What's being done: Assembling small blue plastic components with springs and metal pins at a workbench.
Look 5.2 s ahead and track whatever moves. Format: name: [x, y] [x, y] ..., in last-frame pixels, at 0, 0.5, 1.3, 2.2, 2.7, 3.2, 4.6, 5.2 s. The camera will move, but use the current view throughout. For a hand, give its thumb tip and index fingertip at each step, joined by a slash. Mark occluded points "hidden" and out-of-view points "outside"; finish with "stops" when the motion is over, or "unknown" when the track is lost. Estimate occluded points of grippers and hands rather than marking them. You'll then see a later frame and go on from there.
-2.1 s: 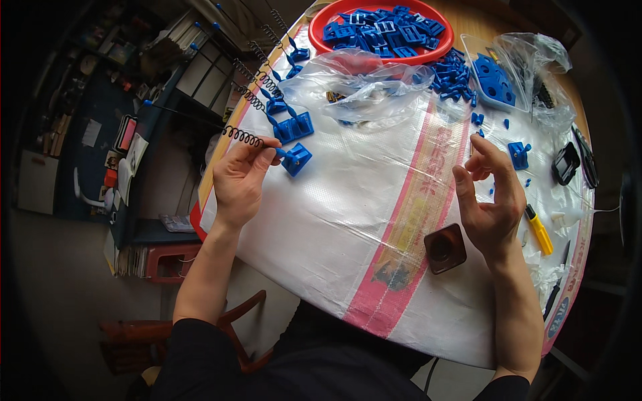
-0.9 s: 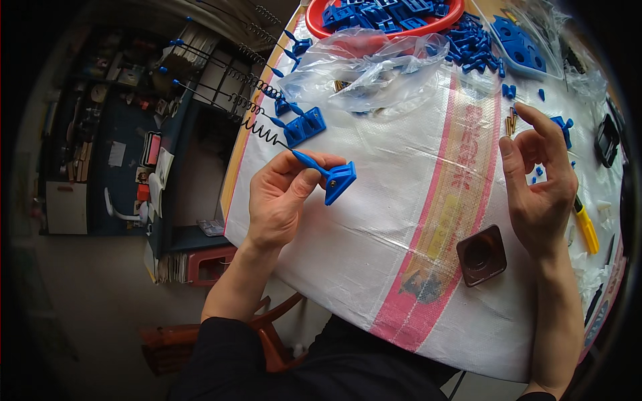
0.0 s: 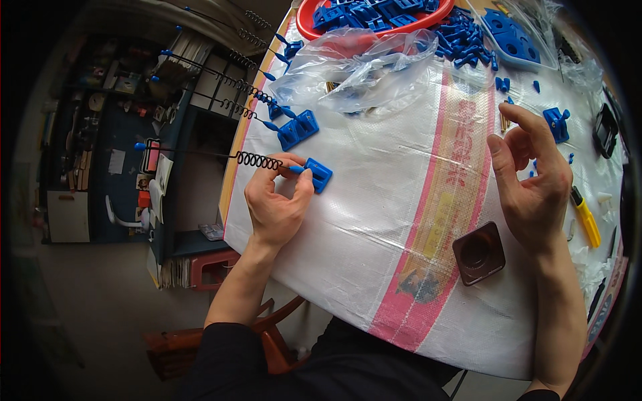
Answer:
blue base with black spring antenna: [314, 173] [313, 173] [313, 169] [318, 181] [329, 177] [331, 182] [475, 152] [471, 161]
left hand: [307, 173]/[301, 169] [301, 180]/[291, 155] [303, 173]/[300, 158] [289, 177]/[283, 147] [291, 176]/[293, 154] [283, 170]/[282, 153] [436, 143]/[439, 119] [419, 130]/[439, 118]

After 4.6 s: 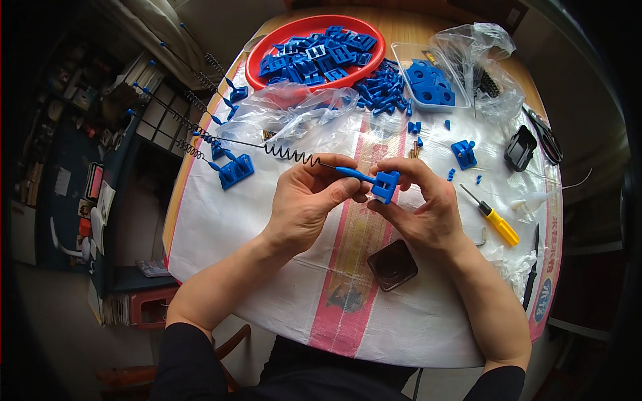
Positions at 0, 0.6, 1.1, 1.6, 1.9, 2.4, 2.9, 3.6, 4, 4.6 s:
blue base with black spring antenna: [382, 185] [379, 193] [374, 187] [376, 200] [365, 199] [346, 215] [149, 172] [210, 175] [211, 180] [199, 179]
left hand: [349, 181]/[353, 161] [336, 171]/[353, 161] [334, 174]/[350, 163] [330, 174]/[351, 167] [327, 163]/[348, 164] [319, 176]/[334, 168] [119, 172]/[125, 161] [204, 171]/[201, 167] [207, 177]/[204, 170] [188, 173]/[187, 165]
right hand: [373, 206]/[382, 165] [379, 199]/[385, 172] [374, 208]/[384, 160] [368, 216]/[373, 181] [368, 218]/[371, 194] [382, 197]/[379, 174] [377, 197]/[378, 174] [382, 194]/[385, 172] stops

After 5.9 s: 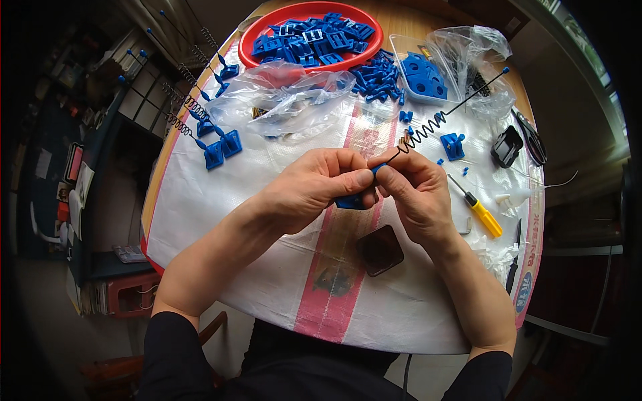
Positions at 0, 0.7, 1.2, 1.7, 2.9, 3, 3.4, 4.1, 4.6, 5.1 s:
blue base with black spring antenna: [353, 196] [358, 198] [355, 202] [341, 179] [197, 162] stops
left hand: [369, 171]/[375, 184] [377, 177]/[378, 181] [370, 181]/[375, 188] [346, 146]/[361, 152] [193, 156]/[192, 152] [193, 156]/[192, 151] [197, 156]/[195, 147] [288, 191]/[245, 213] [352, 174]/[319, 184] [339, 183]/[343, 178]
right hand: [381, 172]/[372, 164] [382, 175]/[374, 167] [380, 178]/[373, 170] [386, 168]/[381, 143] [403, 149]/[396, 138] [414, 142]/[405, 132] [531, 125]/[501, 86] [510, 191]/[498, 200] [453, 233]/[466, 251] [430, 254]/[446, 257]

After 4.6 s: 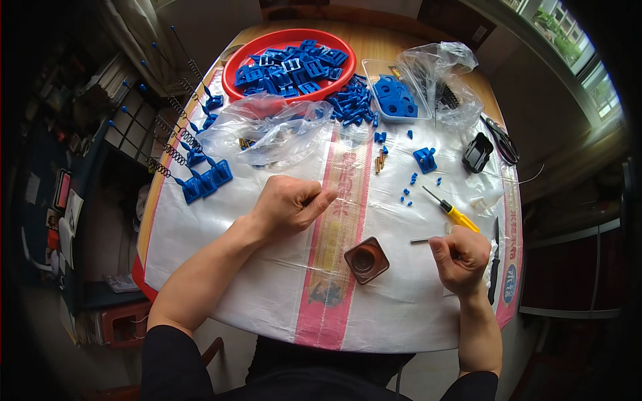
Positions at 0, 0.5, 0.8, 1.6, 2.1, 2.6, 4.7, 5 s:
brown square block with round hollow: [366, 260] [366, 260] [365, 261] [378, 245] [378, 245] [387, 233] stops
left hand: [333, 195]/[305, 206] [323, 204]/[326, 199] [336, 251]/[347, 234] [339, 243]/[355, 222] [337, 243]/[352, 225] stops
right hand: [430, 238]/[445, 253] [411, 259]/[426, 260] [390, 282]/[384, 257] [394, 268]/[403, 247] [392, 276]/[395, 255] [396, 269]/[400, 248] [413, 243]/[427, 209] [413, 243]/[428, 210]

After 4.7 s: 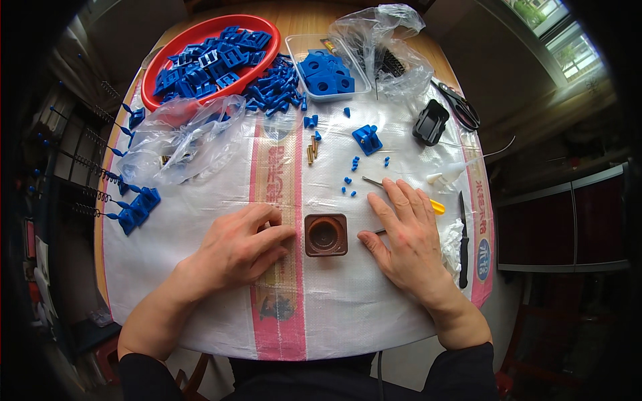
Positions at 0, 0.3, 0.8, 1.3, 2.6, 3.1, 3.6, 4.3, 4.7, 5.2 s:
yellow-handled screwdriver: [425, 204] [425, 204] [429, 206] [418, 188] [406, 175] stops
left hand: [278, 253]/[293, 233] [279, 254]/[293, 232] [282, 253]/[293, 232] [280, 255]/[295, 233] [285, 254]/[293, 232] [286, 253]/[293, 233] [285, 253]/[297, 231] [281, 240]/[286, 200] [164, 151]/[216, 128] [145, 158]/[211, 126]
right hand: [365, 236]/[376, 196] [365, 236]/[377, 198] [368, 235]/[384, 193] [369, 233]/[388, 188] unknown

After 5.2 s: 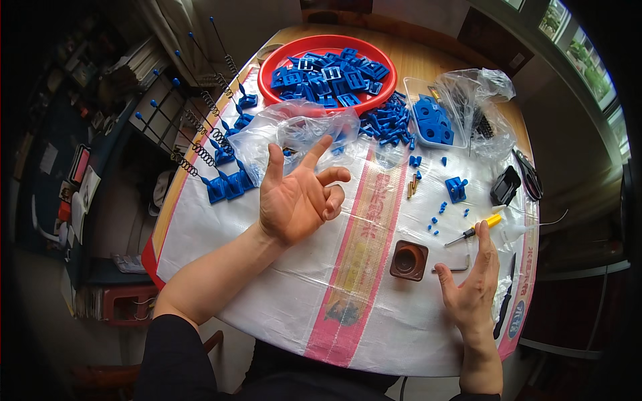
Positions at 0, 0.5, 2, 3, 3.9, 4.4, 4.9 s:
blue base with black spring antenna: [215, 189] [215, 189] [215, 189] [218, 195] [184, 207] [189, 202] [191, 198]
blue base with black spring antenna: [232, 184] [232, 184] [232, 184] [232, 184] [176, 180] [181, 174] [184, 171]
left hand: [268, 141]/[333, 137] [367, 247]/[323, 250] outside/[225, 357] [225, 175]/[225, 169] [164, 185]/[174, 178] [173, 181]/[181, 177] [173, 177]/[181, 174]
right hand: [443, 269]/[486, 223] [445, 282]/[465, 299] [437, 300]/[464, 317] [442, 294]/[466, 313] [439, 293]/[463, 312] unknown

